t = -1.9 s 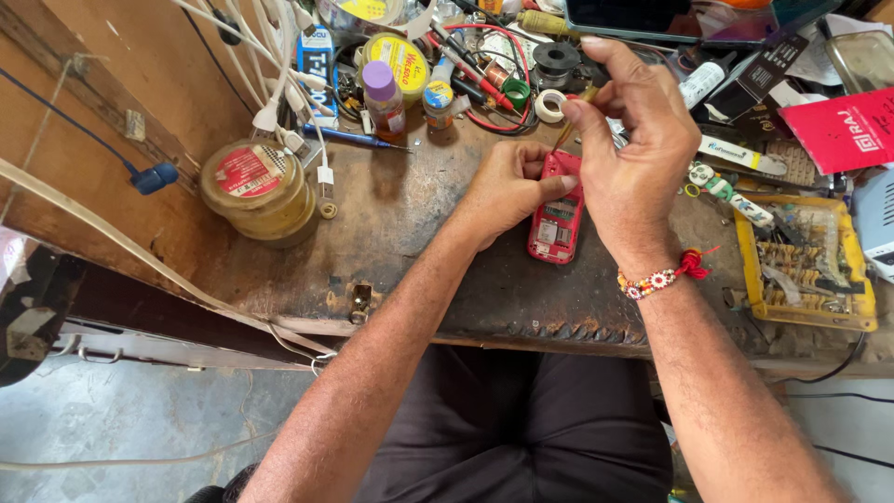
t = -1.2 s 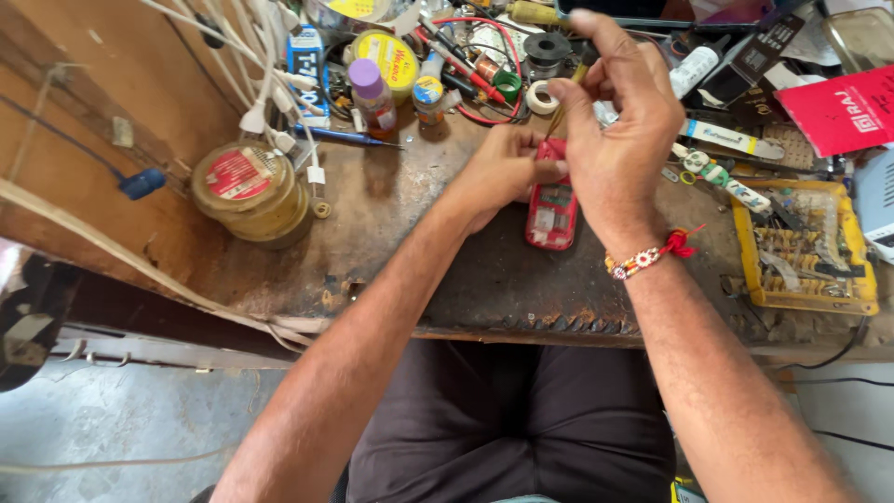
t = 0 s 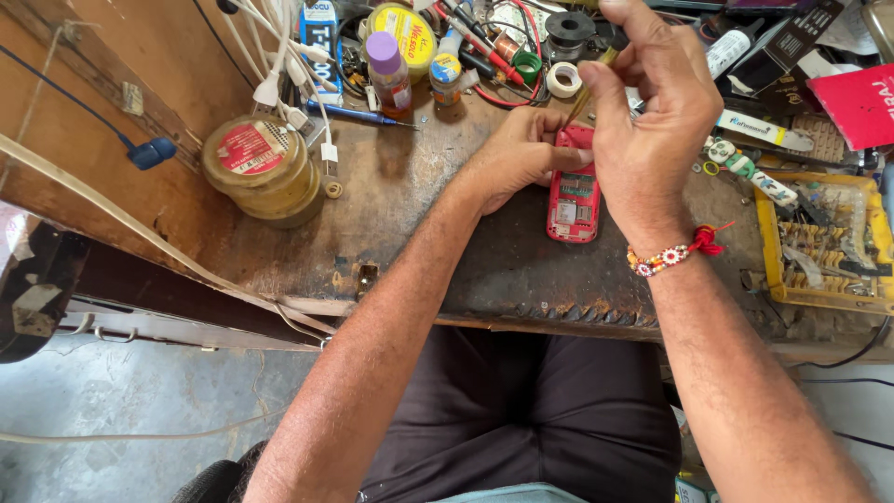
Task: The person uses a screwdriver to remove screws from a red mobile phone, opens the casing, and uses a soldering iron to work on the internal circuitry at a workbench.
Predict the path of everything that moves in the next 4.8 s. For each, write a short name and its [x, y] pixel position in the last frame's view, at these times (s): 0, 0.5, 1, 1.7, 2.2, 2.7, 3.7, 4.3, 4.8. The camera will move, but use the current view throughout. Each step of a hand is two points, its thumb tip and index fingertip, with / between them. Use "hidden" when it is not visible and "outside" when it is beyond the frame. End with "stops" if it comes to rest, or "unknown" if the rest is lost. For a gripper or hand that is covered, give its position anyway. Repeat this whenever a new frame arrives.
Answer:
yellow-green screwdriver with black cap: [602, 64] [595, 71] [596, 64] [605, 65] [710, 61] [670, 78] [657, 75] [662, 76] [659, 68]
right hand: [584, 69]/[610, 18] [596, 76]/[615, 0] [570, 76]/[611, 11] [583, 80]/[619, 18] [696, 71]/[767, 9] [651, 86]/[715, 21] [631, 94]/[685, 23] [652, 68]/[697, 4] [630, 78]/[701, 6]

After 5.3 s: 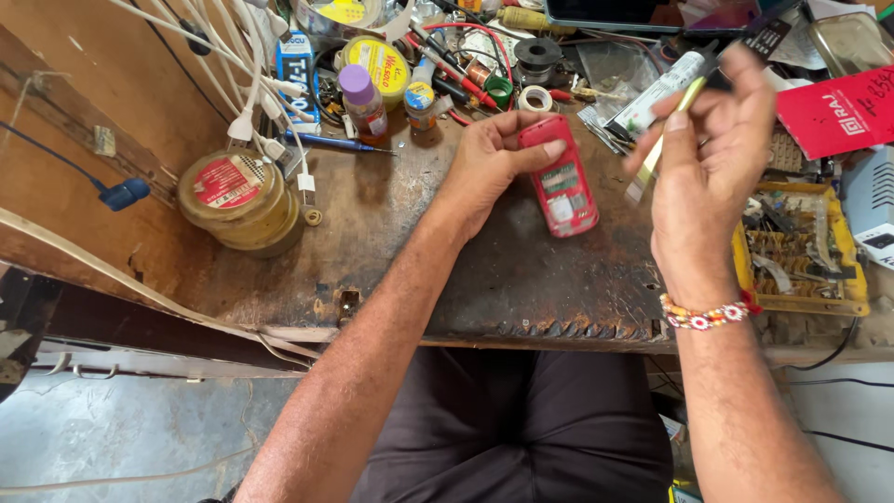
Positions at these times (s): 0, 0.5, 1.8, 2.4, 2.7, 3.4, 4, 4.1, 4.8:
red mobile phone body: [560, 177] [567, 178] [533, 193] [533, 195] [532, 195] [532, 195] [540, 201] stops
yellow-green screwdriver with black cap: [676, 116] [638, 167] [635, 108] [627, 114] [595, 104] [598, 90] [661, 130] [659, 129] [630, 128]
left hand: [557, 148]/[558, 123] [565, 173]/[555, 142] [541, 151]/[581, 141] [543, 150]/[577, 152] [542, 152]/[577, 149] [542, 155]/[575, 150] [554, 170]/[568, 147] stops
right hand: [676, 116]/[721, 56] [589, 182]/[595, 176] [627, 85]/[628, 85] [614, 103]/[659, 72] [563, 112]/[610, 50] [575, 99]/[620, 34] [650, 132]/[715, 89] [650, 129]/[715, 89] [614, 125]/[662, 79]

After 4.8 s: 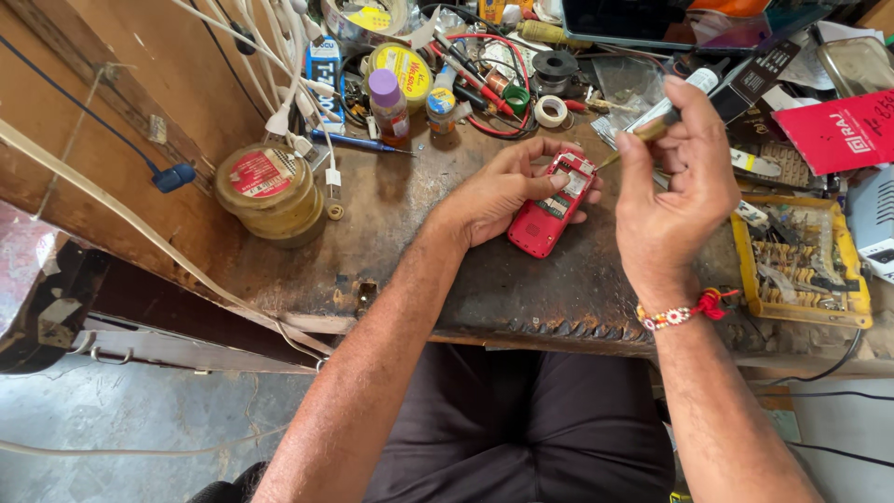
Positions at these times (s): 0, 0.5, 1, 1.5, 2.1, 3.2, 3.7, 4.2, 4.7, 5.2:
red mobile phone body: [553, 204] [560, 187] [602, 135] [540, 133] [568, 162] [581, 172] [581, 175] [577, 174] [579, 181] [578, 182]
yellow-green screwdriver with black cap: [644, 134] [665, 161] [566, 184] [563, 193] [602, 174] stops
black phone front cover with keypad: hidden hidden hidden [537, 131] [565, 161] [571, 173] [571, 176] [565, 174] [567, 181] [566, 181]
left hand: [567, 173]/[579, 151] [565, 161]/[575, 150] [549, 122]/[562, 109] [529, 130]/[519, 88] [566, 150]/[557, 110] [584, 161]/[570, 115] [585, 167]/[573, 117] [580, 161]/[565, 116] [580, 159]/[570, 122] [575, 156]/[568, 125]
right hand: [629, 132]/[676, 90] [665, 143]/[712, 103] [613, 135]/[624, 117] [566, 201]/[585, 197] [569, 192]/[581, 184] [591, 210]/[585, 192] [587, 210]/[584, 196] [585, 201]/[578, 197] [588, 187]/[581, 196] [581, 176]/[586, 193]

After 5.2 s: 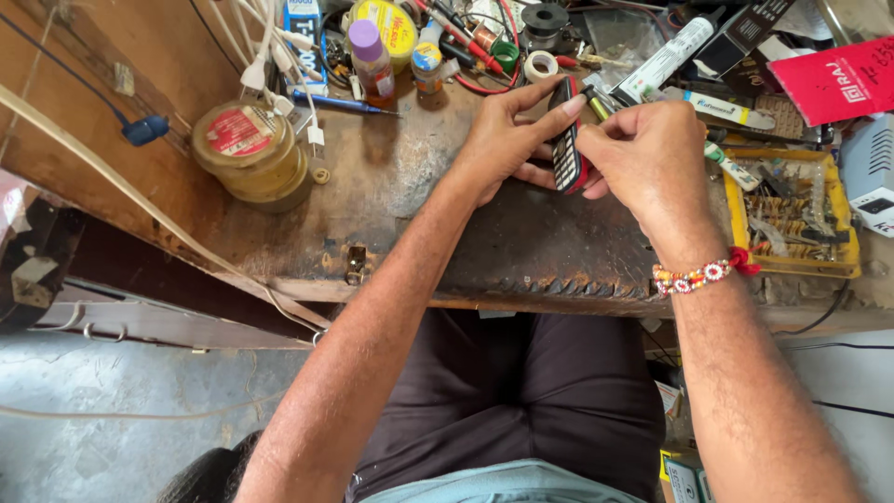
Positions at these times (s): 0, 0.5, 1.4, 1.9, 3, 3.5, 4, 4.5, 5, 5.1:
red mobile phone body: [577, 137] [583, 142] [579, 144] [578, 147] [594, 118] [606, 123] [600, 141] [581, 128] stops
black phone front cover with keypad: [564, 137] [569, 142] [565, 141] [564, 143] [574, 104] [583, 111] [589, 118] [570, 134] stops
left hand: [574, 109]/[567, 78] [573, 105]/[576, 84] [574, 159]/[567, 83] [573, 161]/[564, 89] [573, 153]/[584, 36] [574, 153]/[584, 36] [568, 145]/[571, 96] [569, 109]/[561, 75] stops
right hand: [581, 130]/[585, 149] [584, 137]/[581, 128] [580, 113]/[586, 128] [582, 111]/[572, 81] [619, 77]/[596, 42] [631, 61]/[609, 54] [641, 103]/[630, 84] [606, 158]/[600, 134] [597, 157]/[593, 133] [595, 155]/[592, 133]

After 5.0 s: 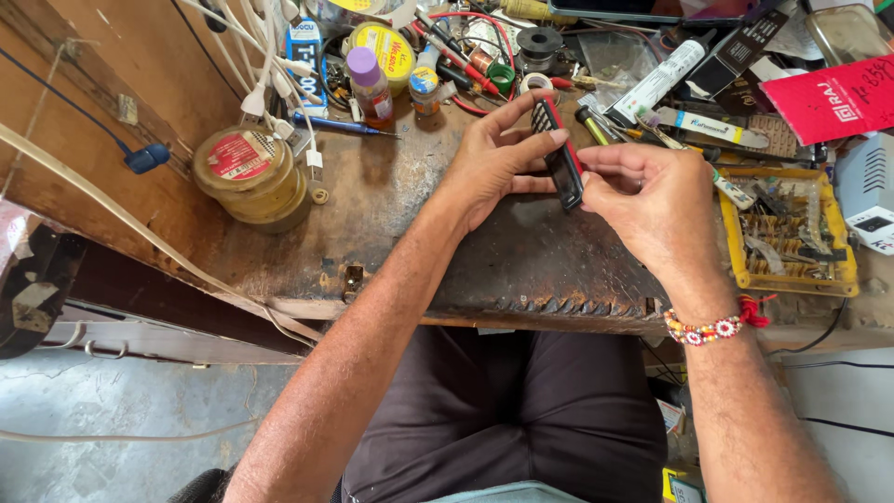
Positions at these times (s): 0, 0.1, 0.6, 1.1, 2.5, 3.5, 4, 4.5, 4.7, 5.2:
black phone front cover with keypad: [556, 155] [556, 155] [558, 155] [554, 159] [551, 158] [549, 157] [549, 157] [550, 161] [548, 155] [560, 136]
left hand: [557, 138]/[553, 94] [556, 137]/[553, 93] [557, 134]/[556, 89] [558, 136]/[556, 94] [574, 180]/[552, 91] [573, 181]/[564, 99] [570, 163]/[564, 96] [569, 152]/[564, 99] [565, 147]/[555, 94] [566, 133]/[549, 77]
right hand: [585, 178]/[581, 154] [584, 176]/[580, 154] [577, 175]/[568, 151] [578, 171]/[574, 150] [572, 138]/[570, 139] [577, 135]/[569, 116] [574, 128]/[555, 98] [571, 100]/[566, 97] [576, 99]/[573, 99] [583, 152]/[571, 121]

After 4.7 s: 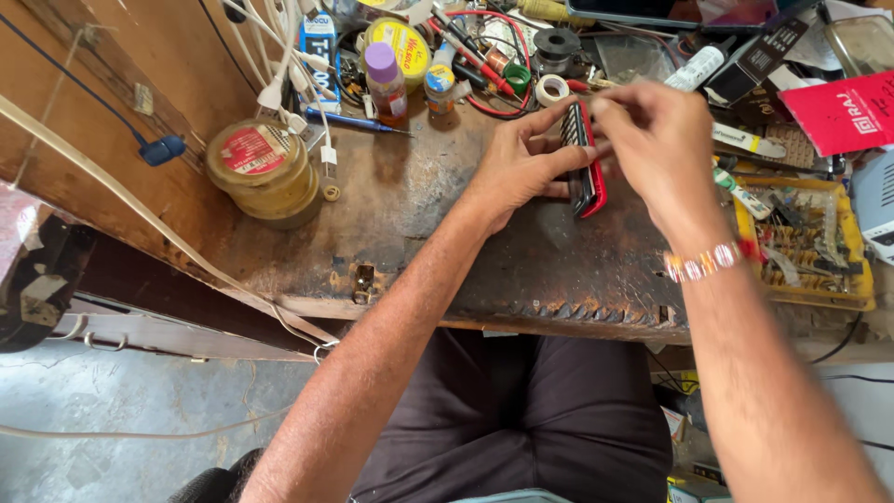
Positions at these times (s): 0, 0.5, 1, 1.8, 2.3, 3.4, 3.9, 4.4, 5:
red mobile phone body: [594, 159] [591, 140] [618, 144] [615, 162] [574, 178] [582, 171] [581, 172] [585, 176] [575, 165]
black phone front cover with keypad: [577, 159] [592, 141] [592, 134] [547, 103] [547, 103] [547, 103] [547, 103] [547, 103] [531, 100]
left hand: [586, 152]/[576, 98] [588, 137]/[571, 81] [584, 124]/[573, 76] [568, 189]/[616, 108] [558, 214]/[546, 159] [564, 208]/[552, 147] [564, 204]/[547, 119] [561, 202]/[549, 117] [557, 195]/[525, 119]
right hand: [600, 104]/[596, 103] [606, 157]/[593, 126] [663, 151]/[621, 141] [688, 143]/[648, 154] [640, 158]/[638, 155] [653, 127]/[648, 121] [646, 158]/[640, 154] [656, 157]/[651, 152] [655, 159]/[654, 153]

